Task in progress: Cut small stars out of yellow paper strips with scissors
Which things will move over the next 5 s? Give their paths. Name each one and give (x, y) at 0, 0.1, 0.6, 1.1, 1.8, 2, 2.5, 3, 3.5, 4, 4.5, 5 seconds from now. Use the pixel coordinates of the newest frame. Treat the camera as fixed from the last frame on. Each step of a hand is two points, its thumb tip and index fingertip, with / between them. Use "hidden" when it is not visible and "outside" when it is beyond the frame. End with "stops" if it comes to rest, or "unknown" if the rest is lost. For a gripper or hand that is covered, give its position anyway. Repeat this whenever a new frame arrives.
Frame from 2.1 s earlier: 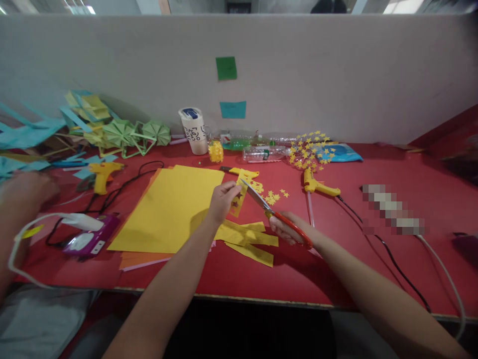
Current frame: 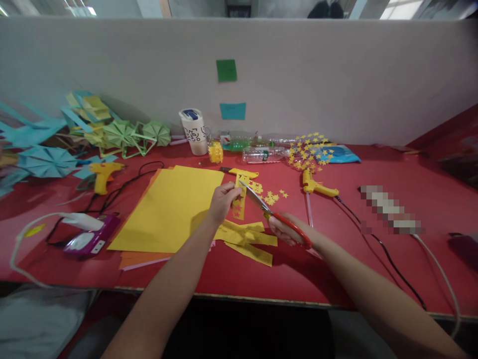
yellow paper strip with star cutouts: (240, 197) (243, 197) (245, 196) (246, 196) (243, 195) (239, 195) (240, 182) (233, 180) (228, 183) stops
left hand: (241, 189)/(236, 199) (242, 189)/(239, 199) (243, 188)/(242, 198) (244, 188)/(242, 198) (242, 189)/(240, 198) (240, 187)/(237, 197) (234, 182)/(232, 182) (243, 181)/(246, 195) (239, 182)/(237, 193) (237, 183)/(236, 191) (236, 184)/(232, 192) (235, 185)/(232, 192)

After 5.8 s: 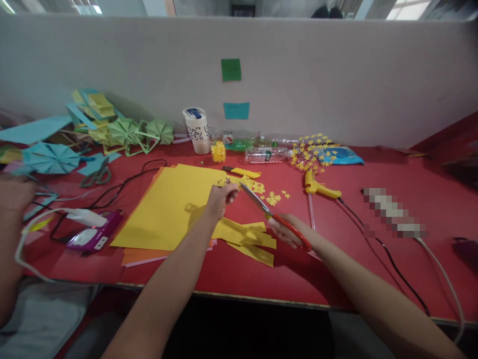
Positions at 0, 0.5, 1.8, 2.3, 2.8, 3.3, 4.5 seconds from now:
yellow paper strip with star cutouts: (229, 182) (230, 186) (230, 187) (230, 183) (234, 177) (235, 178) (240, 178)
left hand: (238, 184)/(233, 191) (244, 186)/(243, 194) (245, 185)/(243, 196) (242, 185)/(239, 193) (235, 180)/(232, 188) stops

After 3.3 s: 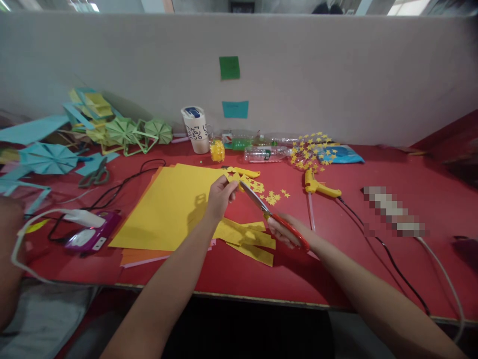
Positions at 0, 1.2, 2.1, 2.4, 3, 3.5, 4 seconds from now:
left hand: (237, 182)/(235, 187) (238, 183)/(233, 190) (237, 183)/(232, 189) (239, 184)/(236, 189) (244, 186)/(241, 195) stops

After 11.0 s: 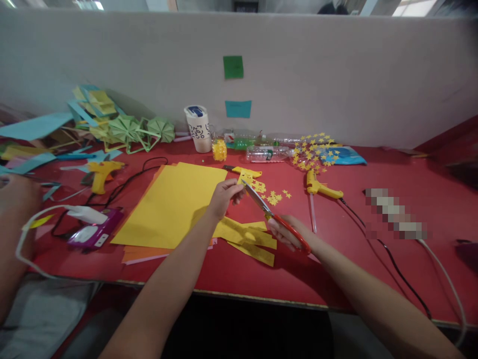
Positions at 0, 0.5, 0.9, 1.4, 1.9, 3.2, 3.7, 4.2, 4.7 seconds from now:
yellow paper strip with star cutouts: (246, 177) (251, 179) (255, 184) (253, 184) (252, 183) (249, 182) (249, 183) (250, 183) (254, 184)

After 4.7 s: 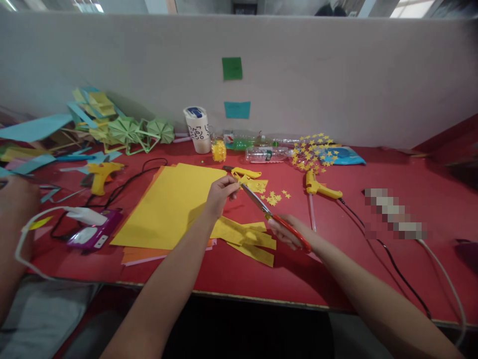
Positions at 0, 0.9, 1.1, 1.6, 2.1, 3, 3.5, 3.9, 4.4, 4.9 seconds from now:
red-handled scissors: (271, 214) (271, 214) (271, 214) (270, 215) (270, 215) (299, 189) (300, 186) (305, 186) (301, 187) (299, 189)
small yellow paper star: hidden (242, 181) (242, 181) (243, 183) (242, 183) (266, 199) hidden hidden hidden hidden
left hand: (239, 184)/(236, 188) (242, 186)/(239, 191) (243, 186)/(239, 191) (243, 186)/(240, 190) (242, 185)/(239, 190) (266, 202)/(262, 207) (270, 205)/(271, 198) (245, 168)/(242, 170) (241, 173)/(238, 167) (244, 196)/(248, 195)
right hand: (263, 222)/(276, 231) (263, 222)/(277, 232) (263, 220)/(276, 233) (261, 221)/(275, 233) (260, 222)/(276, 231) (290, 188)/(292, 202) (290, 187)/(294, 202) (295, 185)/(298, 200) (291, 187)/(295, 201) (288, 189)/(293, 203)

